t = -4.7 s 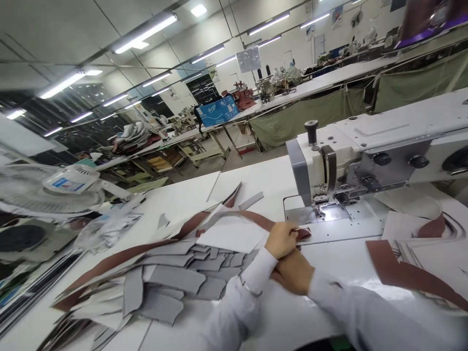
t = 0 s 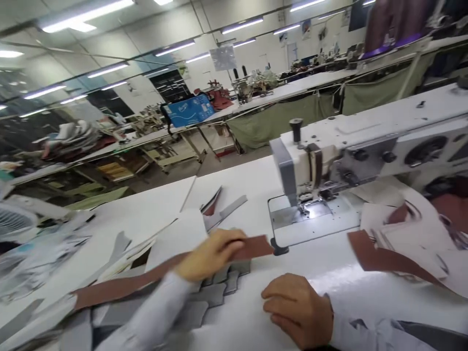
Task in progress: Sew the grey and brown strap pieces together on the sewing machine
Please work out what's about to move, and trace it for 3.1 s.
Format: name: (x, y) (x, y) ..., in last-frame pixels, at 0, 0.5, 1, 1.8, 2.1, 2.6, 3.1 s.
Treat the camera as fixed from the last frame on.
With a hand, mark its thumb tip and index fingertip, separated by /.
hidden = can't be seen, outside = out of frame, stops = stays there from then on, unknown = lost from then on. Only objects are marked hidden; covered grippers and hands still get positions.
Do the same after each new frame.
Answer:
long brown strap piece: (168, 268) hidden hidden (222, 253) (224, 252) (224, 248) (219, 246)
light grey curved panel: hidden (459, 245) (307, 250) (245, 229) (246, 227) (244, 219) (243, 214)
left hand: (237, 249)/(241, 252) (445, 284)/(446, 263) (330, 252)/(326, 255) (294, 232)/(304, 231) (294, 229)/(304, 230) (294, 228)/(305, 228) (296, 221)/(308, 221)

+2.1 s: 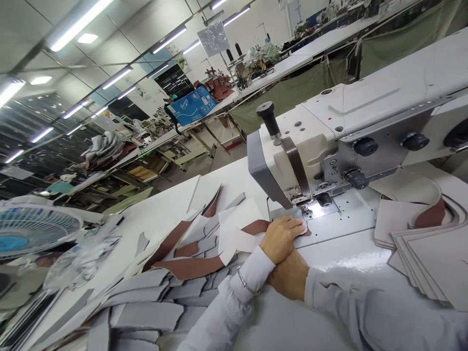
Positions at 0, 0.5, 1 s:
light grey curved panel: (240, 232) (238, 224) (238, 217)
left hand: (293, 233)/(305, 233) (294, 231)/(307, 230) (296, 223)/(310, 222)
right hand: (265, 272)/(257, 256) (263, 261)/(259, 247) (271, 250)/(267, 245)

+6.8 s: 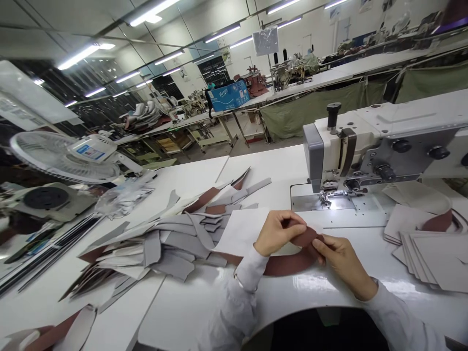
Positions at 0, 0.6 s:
long brown strap piece: (278, 265) (253, 264)
left hand: (308, 229)/(306, 230) (307, 245)/(311, 245)

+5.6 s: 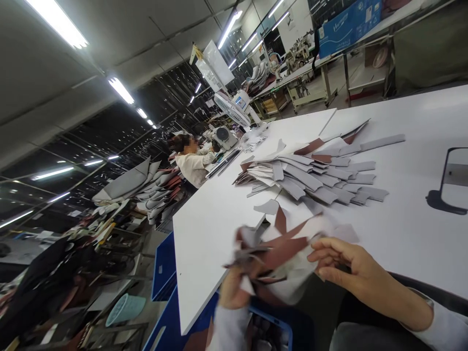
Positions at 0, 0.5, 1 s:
bundle of sewn brown and grey straps: (274, 258) (214, 252) (148, 244)
right hand: (322, 266)/(312, 253) (353, 239)/(349, 222) (272, 260)/(272, 231)

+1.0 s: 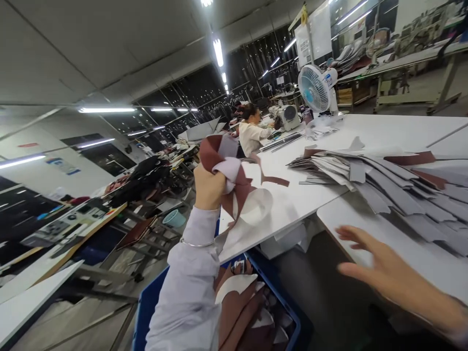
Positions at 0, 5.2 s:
right hand: (342, 261)/(341, 231) outside

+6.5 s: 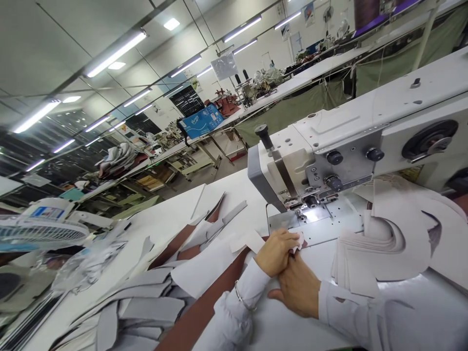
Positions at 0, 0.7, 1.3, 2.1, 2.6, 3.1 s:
long brown strap piece: (216, 291) (219, 287) (222, 280) (251, 239) (249, 244) (248, 295)
left hand: (289, 250)/(303, 250) (288, 236)/(300, 235) (288, 231)/(302, 233) (290, 231)/(298, 235) (290, 227)/(300, 227) (291, 229)/(299, 229)
right hand: (269, 291)/(278, 264) (273, 270)/(283, 253) (273, 259)/(285, 247) (270, 259)/(283, 247) (268, 257)/(273, 243) (271, 250)/(265, 246)

